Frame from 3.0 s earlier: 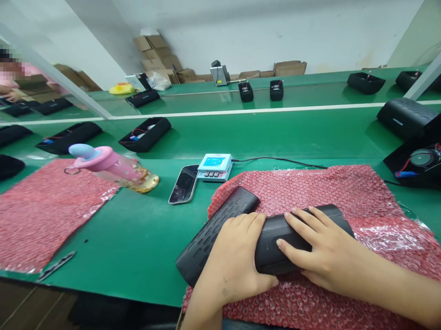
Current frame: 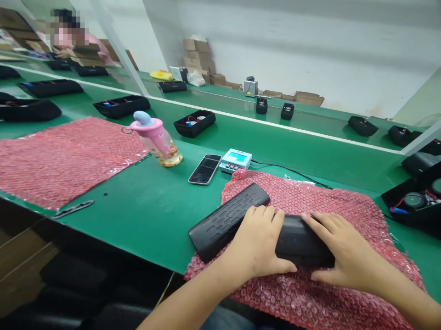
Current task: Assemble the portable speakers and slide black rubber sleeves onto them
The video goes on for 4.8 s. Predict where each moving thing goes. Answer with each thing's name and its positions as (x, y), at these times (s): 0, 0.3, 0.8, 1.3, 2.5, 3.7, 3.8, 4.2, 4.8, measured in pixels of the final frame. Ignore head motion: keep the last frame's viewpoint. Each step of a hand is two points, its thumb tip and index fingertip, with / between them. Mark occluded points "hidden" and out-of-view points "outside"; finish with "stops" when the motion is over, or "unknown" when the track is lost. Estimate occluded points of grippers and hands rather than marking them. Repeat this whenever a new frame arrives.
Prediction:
assembled black portable speaker: (303, 242) (300, 236) (297, 237) stops
right hand: (317, 268)/(302, 217) (314, 254)/(306, 223) (315, 258)/(310, 241) (315, 257)/(310, 242) (313, 259)/(309, 242) (315, 257)/(309, 242) stops

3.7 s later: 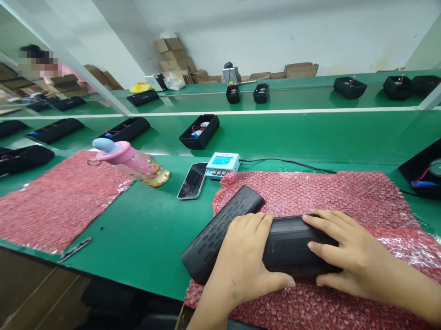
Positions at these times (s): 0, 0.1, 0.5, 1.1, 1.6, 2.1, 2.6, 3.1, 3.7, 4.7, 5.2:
right hand: (320, 267)/(310, 251) (320, 266)/(311, 252) (322, 265)/(311, 252) (322, 265)/(311, 252) (319, 266)/(299, 249) (316, 267)/(292, 253) (316, 266)/(287, 253) (307, 268)/(285, 251) (309, 270)/(284, 256) stops

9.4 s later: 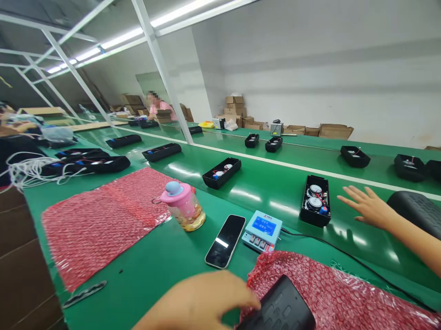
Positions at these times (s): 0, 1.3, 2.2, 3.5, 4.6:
black patterned speaker cover: (272, 316) hidden outside stops
open speaker housing with two drivers: (316, 199) (340, 193) hidden hidden hidden
open speaker housing with two drivers: (222, 171) hidden outside hidden hidden
right hand: (353, 214)/(341, 198) (317, 192)/(326, 201) outside unknown

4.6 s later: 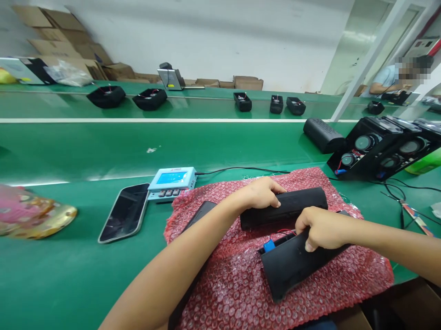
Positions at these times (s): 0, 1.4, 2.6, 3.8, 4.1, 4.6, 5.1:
black patterned speaker cover: (191, 257) (191, 257) (191, 257) (191, 257) (191, 257) (189, 257) (158, 274)
open speaker housing with two drivers: (307, 255) (306, 254) (322, 284) (328, 285) (323, 272) (323, 283) (322, 302)
open speaker housing with two drivers: (284, 208) (283, 207) (285, 212) (289, 215) (283, 217) (280, 220) (280, 220)
left hand: (277, 207)/(290, 202) (277, 206)/(291, 200) (277, 212)/(292, 206) (282, 221)/(294, 212) (280, 236)/(288, 227) (204, 268)/(181, 234) (55, 329)/(195, 276)
right hand: (311, 252)/(307, 248) (312, 254)/(308, 248) (331, 310)/(337, 318) (345, 311)/(335, 314) (344, 295)/(330, 296) unknown

